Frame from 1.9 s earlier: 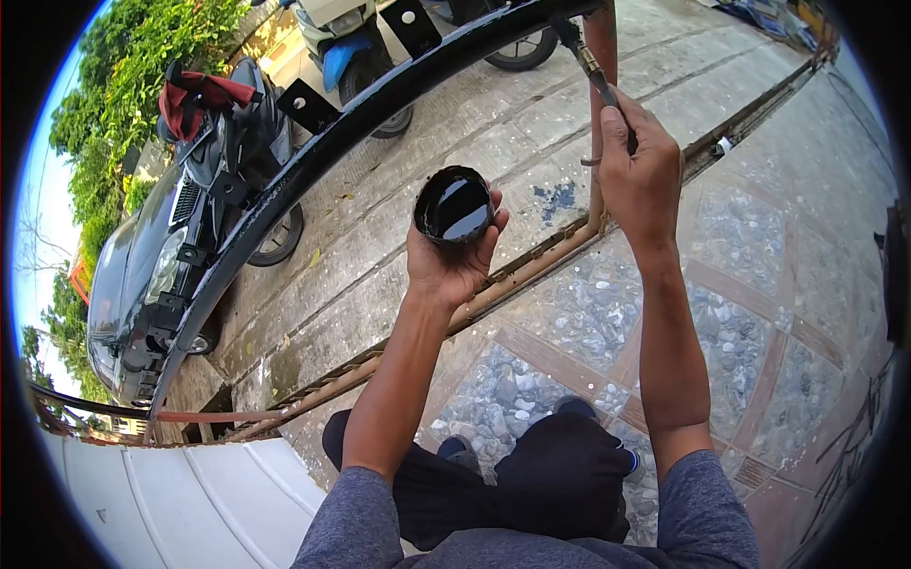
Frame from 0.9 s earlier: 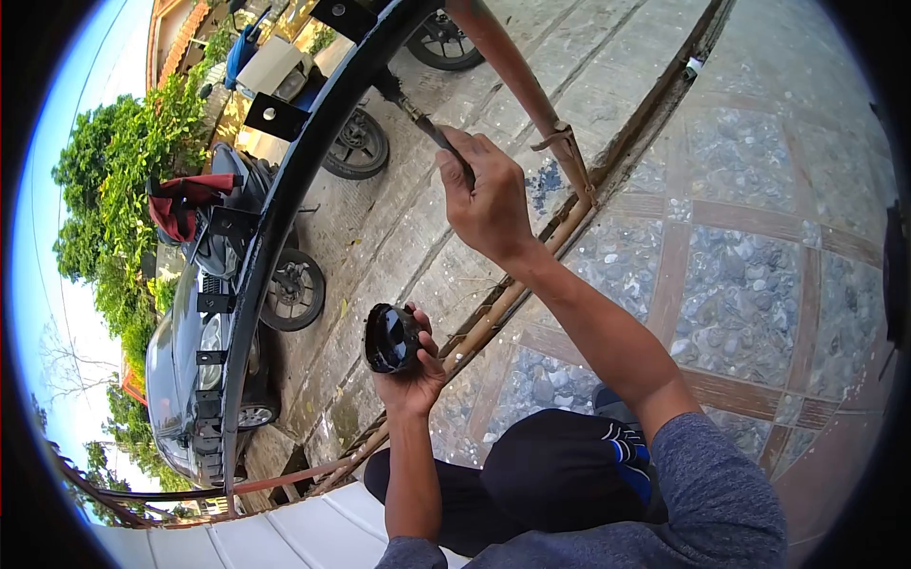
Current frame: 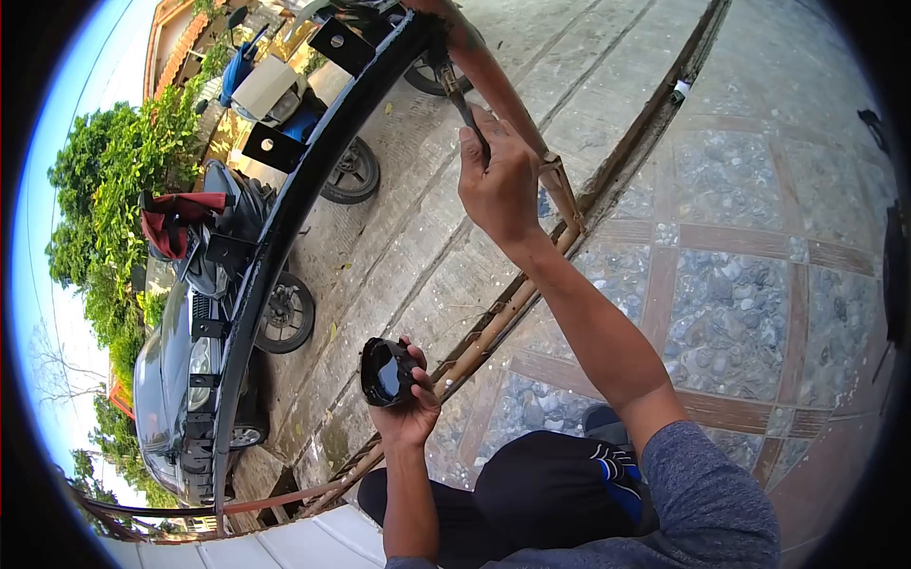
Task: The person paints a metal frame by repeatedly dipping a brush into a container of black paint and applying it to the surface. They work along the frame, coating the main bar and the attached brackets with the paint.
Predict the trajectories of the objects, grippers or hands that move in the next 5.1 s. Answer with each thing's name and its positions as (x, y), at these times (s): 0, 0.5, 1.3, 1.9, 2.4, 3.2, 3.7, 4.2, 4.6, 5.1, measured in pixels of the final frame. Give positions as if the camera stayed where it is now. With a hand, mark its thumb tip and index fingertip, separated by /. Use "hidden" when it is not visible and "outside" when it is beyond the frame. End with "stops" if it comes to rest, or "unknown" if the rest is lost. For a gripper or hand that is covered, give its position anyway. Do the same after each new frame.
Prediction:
small round container of black paint: (387, 373) (379, 381) (369, 408) (333, 441) (288, 474) (274, 493) (272, 493) (262, 491) (262, 493) (271, 497)
paintbrush with a dark handle: (457, 97) (459, 64) (429, 151) (369, 213) (311, 355) (271, 429) (268, 397) (288, 380) (388, 372) (245, 474)
left hand: (372, 364)/(400, 338) (361, 373)/(393, 348) (348, 401)/(379, 376) (320, 438)/(338, 410) (277, 474)/(288, 445) (262, 493)/(273, 475) (261, 493)/(272, 475) (252, 490)/(261, 470) (253, 494)/(259, 473) (259, 500)/(267, 476)
right hand: (470, 131)/(471, 105) (484, 95)/(482, 64) (432, 182)/(437, 159) (398, 235)/(392, 216) (341, 368)/(331, 356) (295, 440)/(287, 431) (291, 414)/(283, 402) (309, 402)/(301, 387) (397, 396)/(397, 357) (248, 483)/(244, 474)

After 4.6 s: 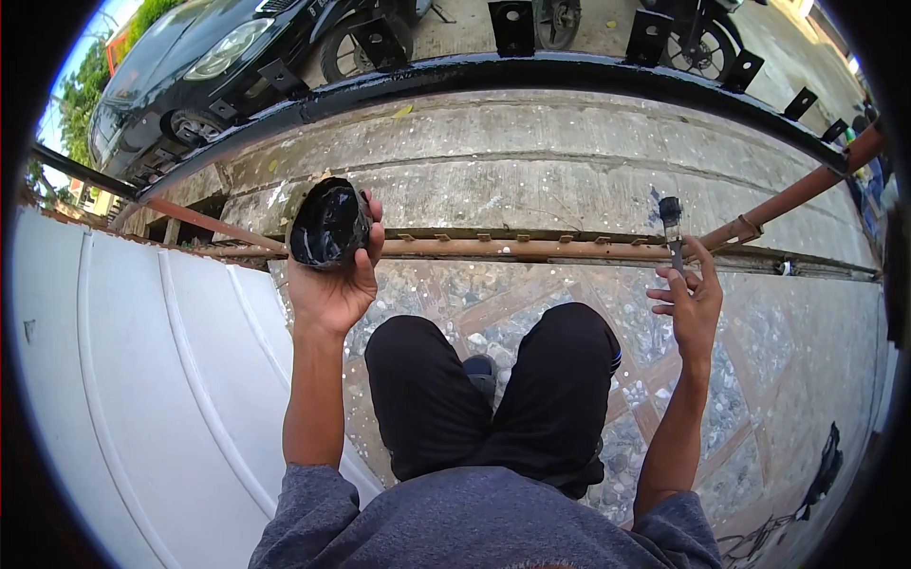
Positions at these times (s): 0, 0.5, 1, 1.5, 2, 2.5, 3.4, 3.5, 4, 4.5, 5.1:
small round container of black paint: (330, 223) (346, 239) (355, 222) (396, 230) (403, 216) (424, 195) (397, 147) (396, 148) (408, 140) (436, 133) (443, 134)
paintbrush with a dark handle: (673, 245) (553, 208) (403, 138) (364, 235) (378, 240) (447, 244) (424, 170) (424, 160) (458, 143) (543, 154) (568, 158)
left hand: (308, 213)/(363, 191) (311, 231)/(374, 205) (313, 205)/(372, 191) (356, 201)/(416, 201) (363, 193)/(416, 191) (389, 174)/(442, 170) (378, 136)/(417, 130) (377, 139)/(417, 134) (396, 130)/(436, 126) (422, 123)/(468, 122) (431, 116)/(475, 123)
right hand: (674, 270)/(686, 242) (602, 239)/(580, 214) (385, 360)/(488, 157) (362, 245)/(389, 240) (379, 299)/(419, 252) (480, 306)/(464, 243) (436, 199)/(435, 181) (433, 187)/(433, 170) (465, 171)/(465, 160) (545, 180)/(541, 165) (557, 182)/(551, 166)

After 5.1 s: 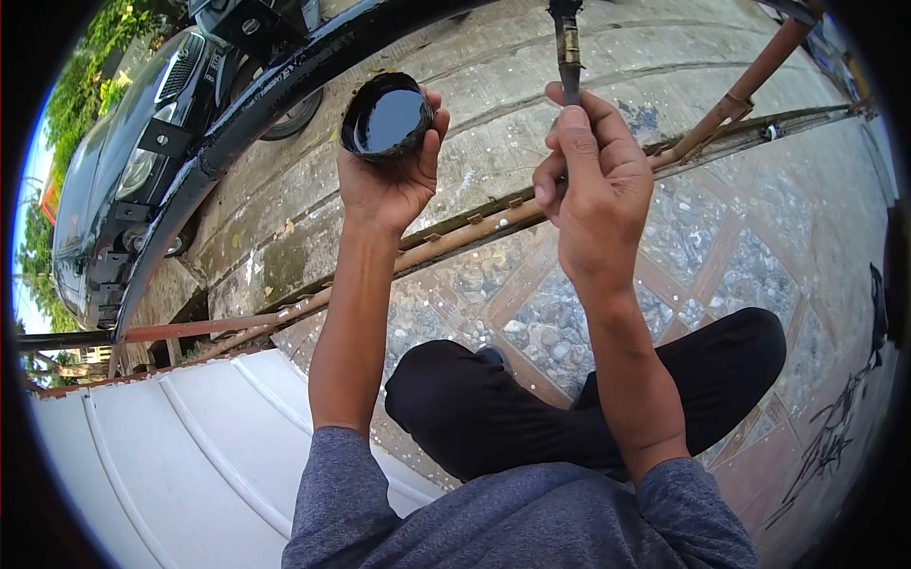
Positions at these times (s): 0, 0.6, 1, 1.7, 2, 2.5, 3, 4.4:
small round container of black paint: (386, 118) (312, 185) (282, 199) (279, 207) (280, 205) (287, 202) (295, 201) (271, 236)
paintbrush with a dark handle: (569, 74) (343, 160) (336, 181) (249, 239) (335, 165) (342, 162) (297, 247) (287, 244)
left hand: (362, 104)/(420, 88) (290, 180)/(330, 154) (262, 196)/(295, 171) (257, 206)/(296, 179) (263, 199)/(297, 176) (269, 196)/(310, 171) (275, 196)/(312, 171) (245, 242)/(274, 216)
right hand: (570, 110)/(548, 95) (346, 220)/(341, 207) (355, 227)/(349, 215) (267, 272)/(266, 250) (348, 205)/(345, 187) (363, 202)/(359, 183) (319, 288)/(319, 252) (311, 261)/(305, 244)

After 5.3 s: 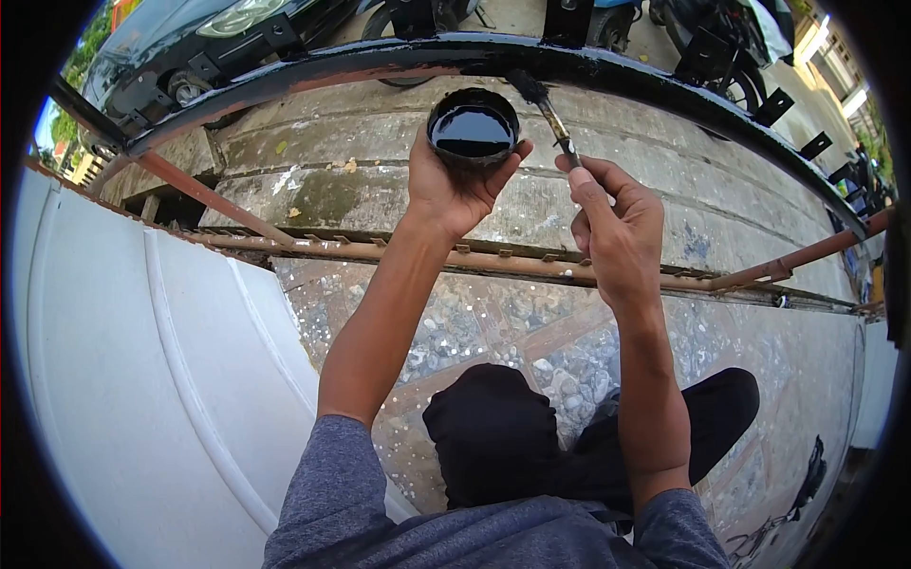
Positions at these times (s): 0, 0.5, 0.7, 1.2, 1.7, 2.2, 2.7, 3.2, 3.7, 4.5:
small round container of black paint: (473, 128) (484, 129) (492, 126) (516, 124) (533, 127) (513, 129) (415, 142) (412, 129) (425, 133) (552, 137)
paintbrush with a dark handle: (561, 134) (630, 166) (577, 146) (657, 151) (704, 198) (604, 163) (459, 120) (546, 144) (523, 163) (763, 215)
left hand: (435, 114)/(496, 111) (448, 113)/(508, 115) (457, 108)/(519, 111) (486, 102)/(545, 110) (503, 103)/(561, 115) (473, 107)/(538, 111) (381, 130)/(434, 122) (388, 119)/(439, 110) (400, 119)/(451, 115) (544, 119)/(581, 127)
right hand: (575, 171)/(561, 163) (632, 200)/(613, 191) (595, 181)/(575, 174) (677, 180)/(646, 175) (715, 230)/(696, 220) (631, 201)/(607, 192) (474, 152)/(463, 151) (558, 185)/(536, 176) (537, 200)/(527, 189) (754, 235)/(746, 218)

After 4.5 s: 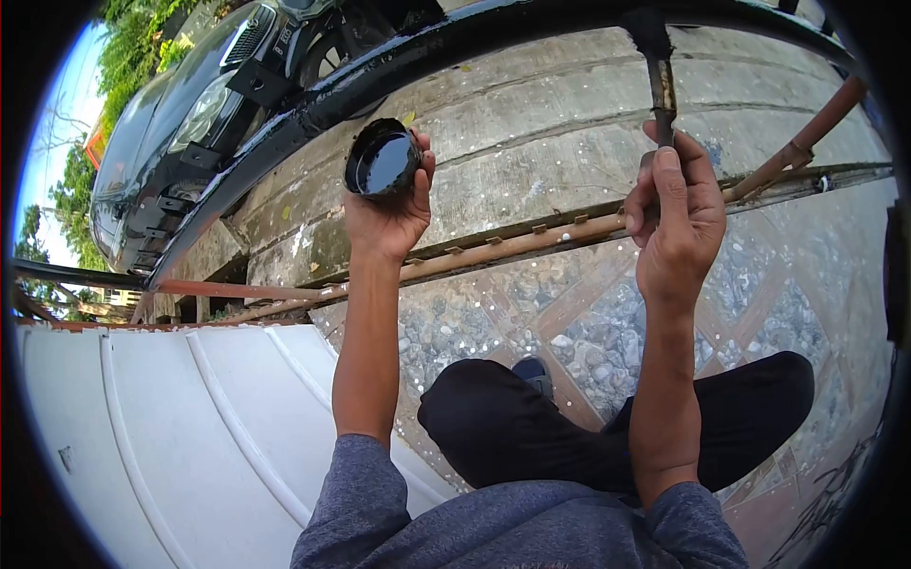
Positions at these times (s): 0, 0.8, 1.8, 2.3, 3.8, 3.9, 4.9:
small round container of black paint: (383, 159) (447, 137) (344, 182) (329, 188) (298, 213) (298, 216) (313, 254)
paintbrush with a dark handle: (663, 111) (744, 108) (300, 28) (347, 64) (171, 246) (195, 232) (272, 272)
left hand: (365, 150)/(412, 129) (427, 123)/(483, 111) (315, 183)/(358, 155) (296, 191)/(337, 163) (272, 222)/(299, 194) (275, 227)/(298, 198) (282, 259)/(314, 230)
right hand: (655, 150)/(640, 128) (731, 139)/(723, 123) outside (328, 32)/outside (177, 242)/(164, 240) (201, 224)/(186, 225) (256, 259)/(271, 247)

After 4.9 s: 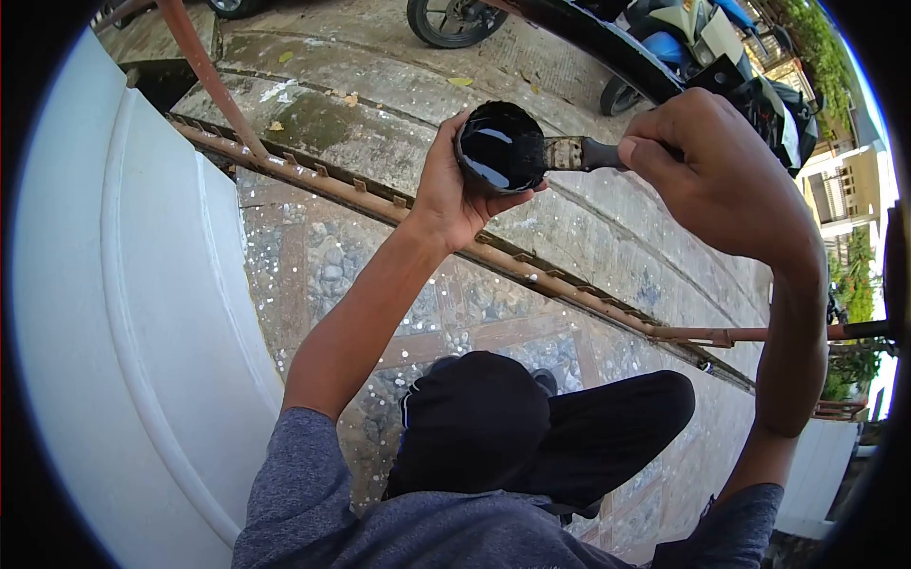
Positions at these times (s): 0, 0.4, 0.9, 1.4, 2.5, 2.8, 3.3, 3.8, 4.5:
small round container of black paint: (501, 147) (503, 157) (461, 99) (454, 62) (447, 57) (452, 59) (461, 61) (501, 79) (566, 113)
paintbrush with a dark handle: (584, 154) (554, 156) (541, 130) (524, 84) (546, 73) (521, 46) (581, 86) (637, 160) (662, 160)
left hand: (458, 112)/(519, 129) (463, 118)/(522, 136) (411, 78)/(480, 79) (407, 46)/(467, 44) (407, 42)/(470, 44) (417, 40)/(477, 45) (430, 44)/(489, 55) (475, 57)/(531, 73) (541, 81)/(592, 108)
right hand: (635, 148)/(652, 162) (601, 135)/(630, 156) (581, 169)/(581, 151) (551, 126)/(554, 106) (553, 111)/(527, 111) (540, 79)/(511, 82) (602, 131)/(566, 121) (649, 200)/(622, 182) (677, 201)/(649, 185)

